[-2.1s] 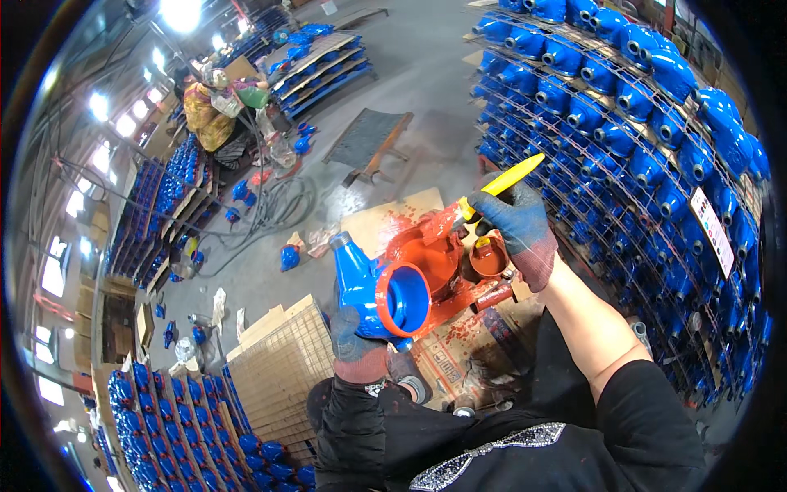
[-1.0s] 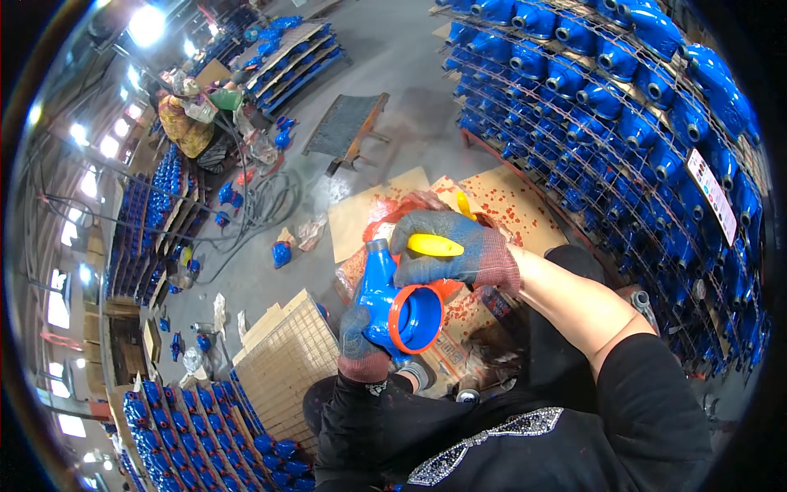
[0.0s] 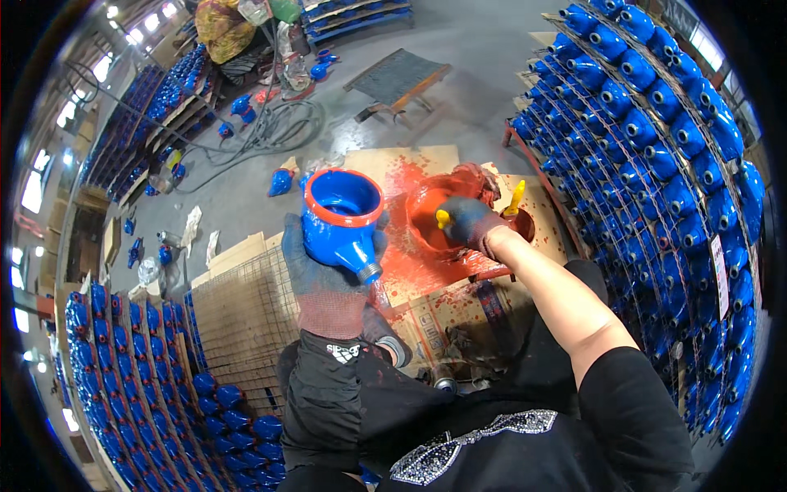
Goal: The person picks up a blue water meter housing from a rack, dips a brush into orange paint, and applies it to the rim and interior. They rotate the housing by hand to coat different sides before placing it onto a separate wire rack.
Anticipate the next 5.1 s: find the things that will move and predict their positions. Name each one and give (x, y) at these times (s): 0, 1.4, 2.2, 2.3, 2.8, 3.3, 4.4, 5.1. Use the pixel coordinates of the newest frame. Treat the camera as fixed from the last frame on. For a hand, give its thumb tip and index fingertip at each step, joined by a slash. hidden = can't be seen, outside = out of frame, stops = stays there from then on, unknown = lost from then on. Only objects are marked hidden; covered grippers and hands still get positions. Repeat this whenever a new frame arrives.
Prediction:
blue water meter housing: (341, 224) (480, 264) (442, 266) (437, 255) (461, 268) (473, 258) (453, 290) (472, 263)
yellow-handled paintbrush: (443, 219) (576, 218) (526, 204) (526, 194) (557, 196) (555, 233) (526, 210) (590, 255)
left hand: (283, 219)/(337, 194) (490, 271)/(467, 229) (398, 244)/(457, 230) (357, 240)/(415, 212) (460, 255)/(452, 233) (489, 277)/(460, 231) (407, 249)/(477, 248) (416, 236)/(460, 215)
right hand: (445, 228)/(440, 220) (568, 229)/(571, 215) (530, 213)/(523, 203) (528, 203)/(520, 195) (546, 205)/(548, 186) (546, 247)/(542, 226) (546, 220)/(543, 207) (597, 281)/(607, 262)

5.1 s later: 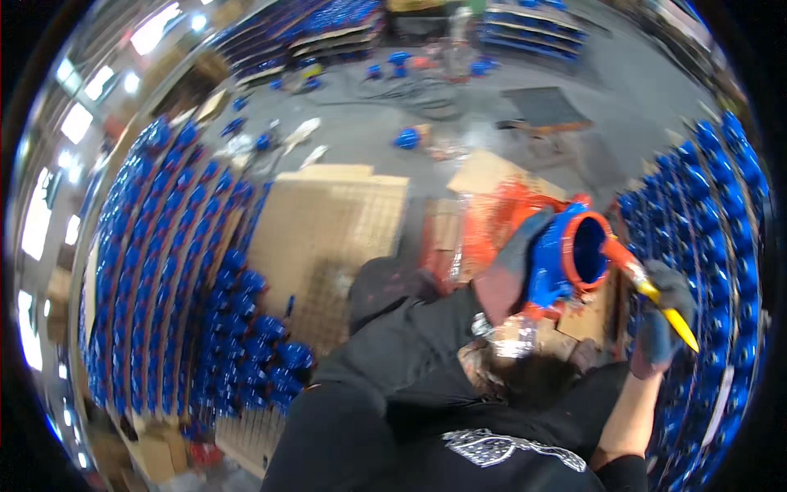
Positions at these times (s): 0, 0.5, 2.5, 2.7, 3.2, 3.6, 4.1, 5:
blue water meter housing: (566, 255) (371, 257) hidden hidden hidden hidden hidden hidden
blue water meter housing: hidden hidden hidden hidden hidden hidden (695, 337) (500, 142)
yellow-handled paintbrush: (648, 290) (604, 279) (672, 360) hidden hidden hidden hidden (538, 233)
left hand: (541, 209)/(571, 218) (370, 278)/(364, 219) (427, 340)/(424, 324) outside unknown
right hand: (646, 312)/(658, 303) (605, 285)/(604, 278) (652, 351)/(653, 337) unknown

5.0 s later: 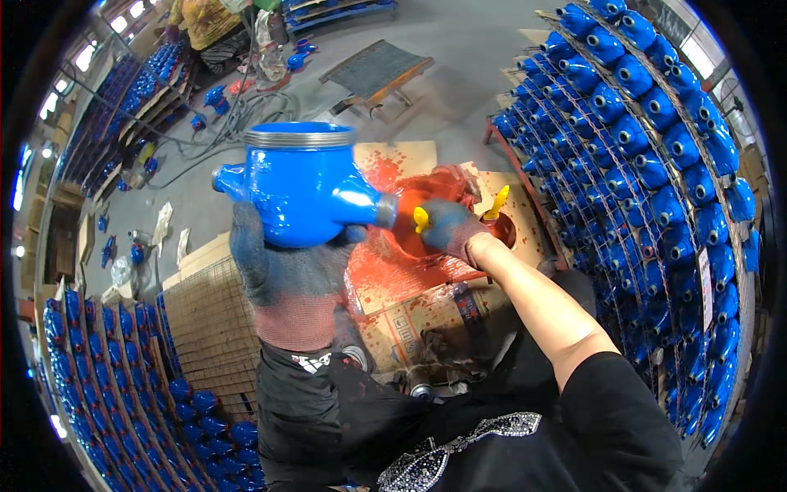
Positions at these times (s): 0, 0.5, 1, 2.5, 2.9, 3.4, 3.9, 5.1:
blue water meter housing: (301, 187) (366, 220) (473, 253) (443, 248) (501, 273) (525, 276) (520, 260) (383, 224)
yellow-handled paintbrush: (421, 219) (528, 190) (590, 218) (568, 205) (588, 223) (618, 238) (618, 261) (514, 193)
left hand: (226, 206)/(291, 154) (409, 244)/(346, 191) (456, 279)/(487, 240) (450, 280)/(404, 211) (485, 300)/(508, 260) (495, 292)/(529, 281) (490, 284)/(532, 250) (332, 200)/(373, 187)
right hand: (422, 232)/(419, 217) (506, 199)/(511, 169) (556, 228)/(570, 199) (556, 223)/(548, 203) (580, 239)/(580, 215) (599, 248)/(605, 227) (597, 267)/(611, 247) (508, 204)/(509, 186)

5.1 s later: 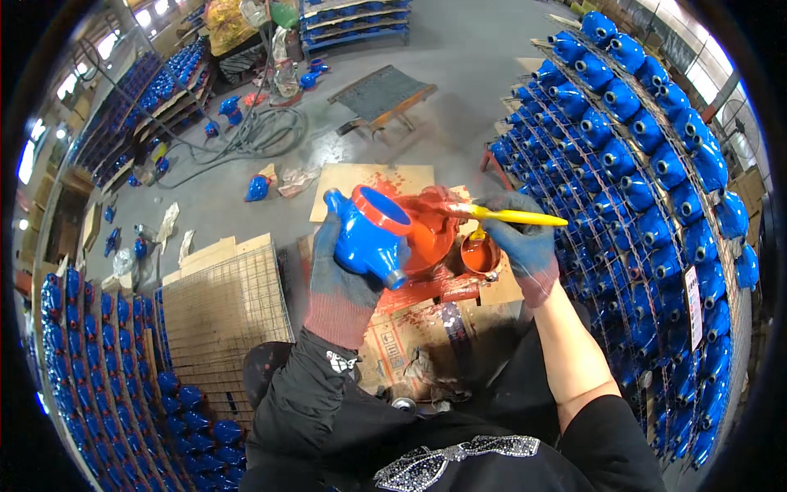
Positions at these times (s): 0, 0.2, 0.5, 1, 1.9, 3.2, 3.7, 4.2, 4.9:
blue water meter housing: (369, 236) (366, 247) (363, 250) (342, 242) (386, 266) (379, 304) (379, 267) (434, 279) (452, 300)
yellow-handled paintbrush: (492, 214) (482, 224) (453, 264) (448, 246) (481, 223) (478, 232) (515, 203) (495, 244) (536, 241)
left hand: (325, 210)/(364, 203) (329, 219)/(364, 217) (335, 222)/(368, 217) (303, 222)/(333, 215) (400, 289)/(365, 241) (355, 307)/(437, 274) (340, 266)/(386, 218) (444, 300)/(422, 248) (426, 271)/(449, 253)
right hand: (485, 224)/(487, 207) (466, 236)/(473, 218) (436, 266)/(432, 255) (435, 253)/(431, 239) (464, 229)/(467, 216) (491, 244)/(496, 229) (517, 217)/(518, 195) (486, 258)/(481, 242) (538, 259)/(551, 236)

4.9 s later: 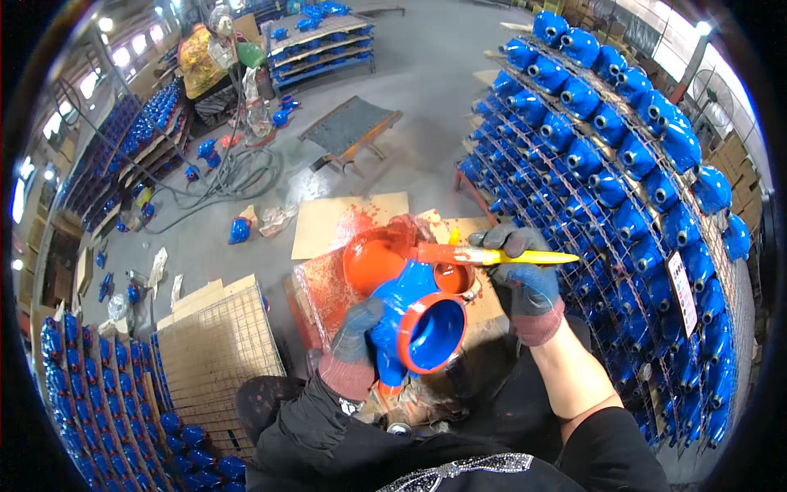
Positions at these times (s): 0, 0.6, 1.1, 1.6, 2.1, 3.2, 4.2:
blue water meter housing: (414, 326) (387, 336) (392, 318) (370, 295) (347, 328) outside outside
yellow-handled paintbrush: (494, 257) (463, 251) (481, 298) (500, 380) (508, 381) (413, 419) (411, 366)
left hand: (382, 303)/(411, 281) (350, 306)/(415, 301) (327, 288)/(406, 289) (306, 279)/(368, 262) (285, 321)/(348, 296) outside outside
right hand: (499, 274)/(509, 250) (479, 263)/(480, 245) (478, 315)/(486, 312) (490, 403)/(495, 400) (496, 389)/(498, 392) (408, 415)/(406, 426) (422, 368)/(413, 372)

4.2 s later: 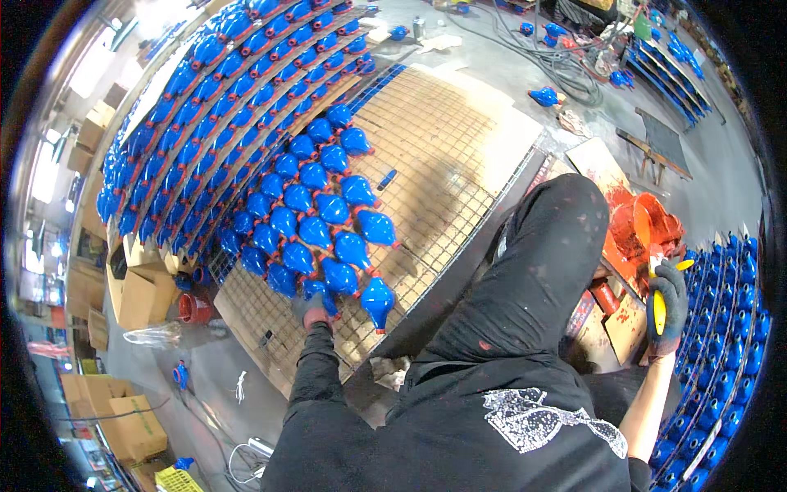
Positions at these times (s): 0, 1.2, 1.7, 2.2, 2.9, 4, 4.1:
yellow-handled paintbrush: (655, 280) (694, 282) (691, 266) (692, 234) (680, 274) (684, 286) (685, 287)
left hand: (318, 290)/(294, 288) (677, 320)/(670, 324) (676, 293)/(669, 292) (677, 269)/(664, 274) (663, 301)/(652, 301) (665, 313)/(654, 314) (666, 314)/(655, 315)
right hand: (653, 290)/(656, 284) (681, 349)/(685, 336) (665, 308)/(668, 290) (657, 462)/(665, 455) (674, 482)/(682, 482) (686, 468)/(704, 441) (683, 470)/(702, 442)

